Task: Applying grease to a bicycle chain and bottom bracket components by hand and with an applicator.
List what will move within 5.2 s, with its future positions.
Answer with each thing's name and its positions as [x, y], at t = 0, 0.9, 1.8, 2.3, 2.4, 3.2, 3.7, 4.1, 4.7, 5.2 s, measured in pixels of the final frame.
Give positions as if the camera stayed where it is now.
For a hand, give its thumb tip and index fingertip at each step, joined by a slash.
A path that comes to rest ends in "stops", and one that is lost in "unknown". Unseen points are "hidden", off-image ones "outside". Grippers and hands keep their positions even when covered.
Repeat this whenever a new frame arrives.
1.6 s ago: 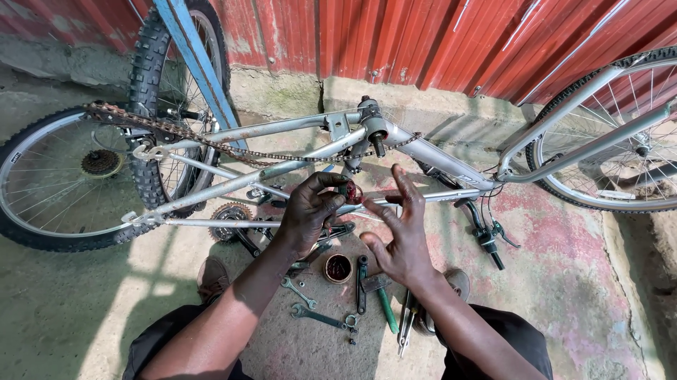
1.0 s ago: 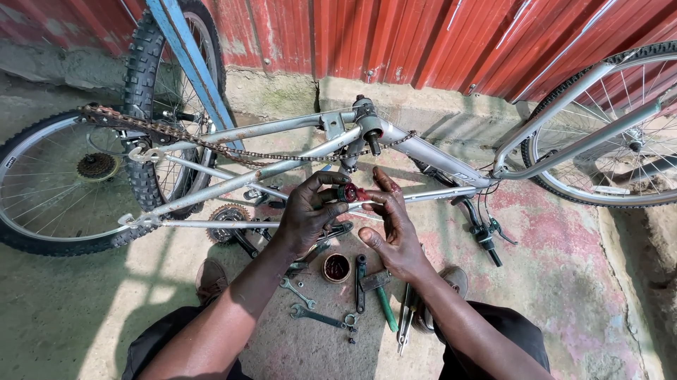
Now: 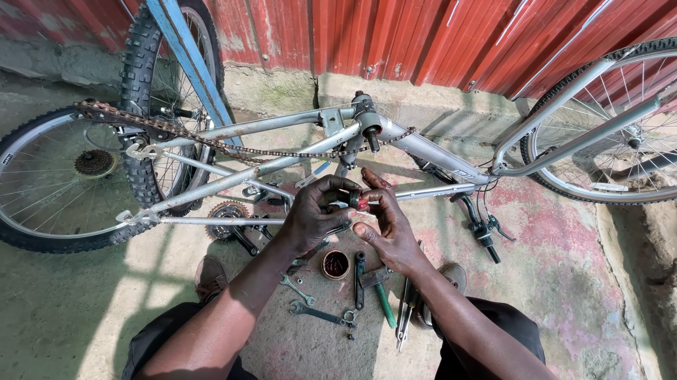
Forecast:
dark metal bottom bracket bearing cup: [357, 199] [361, 190] [383, 160] [379, 141] [377, 139] stops
left hand: [354, 210]/[354, 189] [356, 196]/[351, 192] [325, 169]/[324, 174] [305, 155]/[313, 163] [307, 154]/[315, 163] [333, 166]/[337, 169] [331, 171]/[332, 173] stops
right hand: [353, 226]/[359, 206] [358, 205]/[392, 184] [378, 165]/[418, 150] [372, 146]/[419, 131] [370, 144]/[418, 128] [376, 134]/[421, 128] [372, 136]/[423, 120] [379, 127]/[418, 128] [377, 132]/[420, 122] [368, 135]/[421, 122]

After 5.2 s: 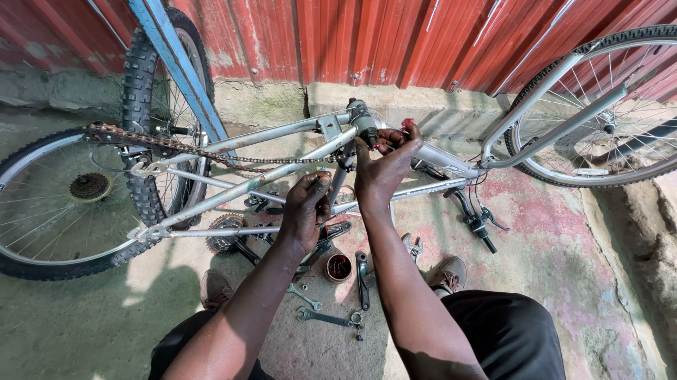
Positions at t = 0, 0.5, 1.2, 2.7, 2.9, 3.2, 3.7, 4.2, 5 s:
right hand: [359, 137]/[408, 121] [371, 135]/[408, 138] [358, 135]/[396, 117] [367, 137]/[402, 124] [364, 137]/[398, 122] [364, 137]/[400, 125] [370, 131]/[405, 129] [359, 135]/[401, 125] [371, 178]/[407, 166]

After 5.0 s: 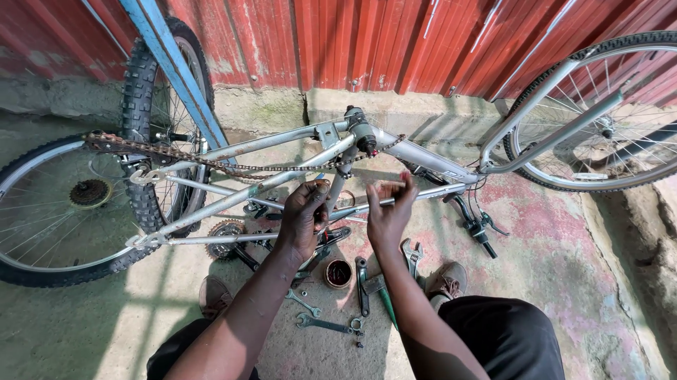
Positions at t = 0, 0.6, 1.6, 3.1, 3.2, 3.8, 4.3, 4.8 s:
right hand: [369, 186]/[405, 173] [352, 150]/[382, 127] [356, 149]/[397, 136] [362, 140]/[402, 144] [362, 146]/[401, 136] [375, 138]/[404, 148] [357, 151]/[397, 137] [359, 149]/[402, 135]

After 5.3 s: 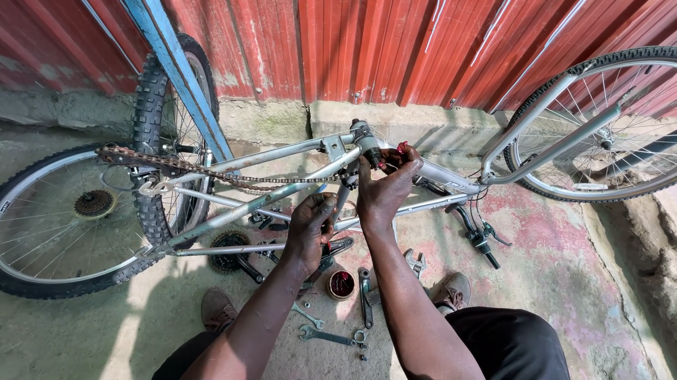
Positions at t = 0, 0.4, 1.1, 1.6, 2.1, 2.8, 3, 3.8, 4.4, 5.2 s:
right hand: [363, 157]/[405, 145] [366, 155]/[406, 149] [361, 161]/[388, 141] [365, 152]/[406, 149] [366, 155]/[402, 147] [373, 146]/[402, 151] [377, 147]/[402, 157] [362, 161]/[393, 145] [372, 149]/[402, 152] [364, 164]/[388, 143]

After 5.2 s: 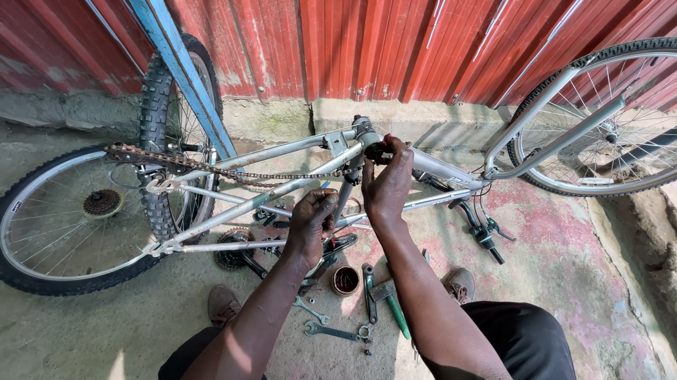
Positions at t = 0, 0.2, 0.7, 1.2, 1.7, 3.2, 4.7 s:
right hand: [366, 159]/[390, 137] [365, 156]/[389, 140] [371, 147]/[403, 141] [372, 148]/[404, 144] [380, 147]/[403, 153] [364, 156]/[394, 141] [362, 156]/[395, 137]

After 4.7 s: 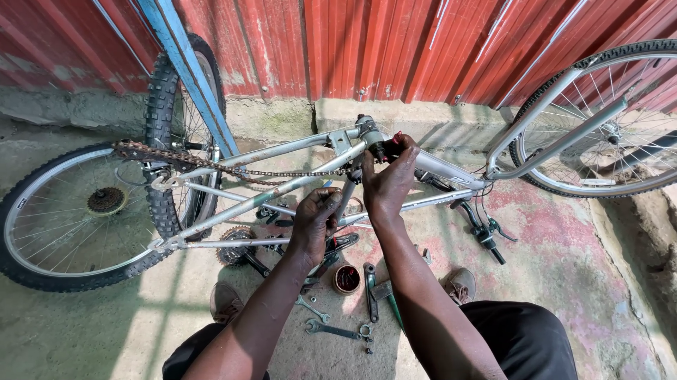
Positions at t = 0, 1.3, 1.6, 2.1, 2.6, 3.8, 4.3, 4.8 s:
right hand: [366, 155]/[399, 136] [371, 151]/[404, 139] [385, 146]/[405, 151] [378, 150]/[410, 147] [374, 150]/[406, 147] [388, 148]/[385, 156] [366, 157]/[395, 140] [385, 143]/[404, 154]

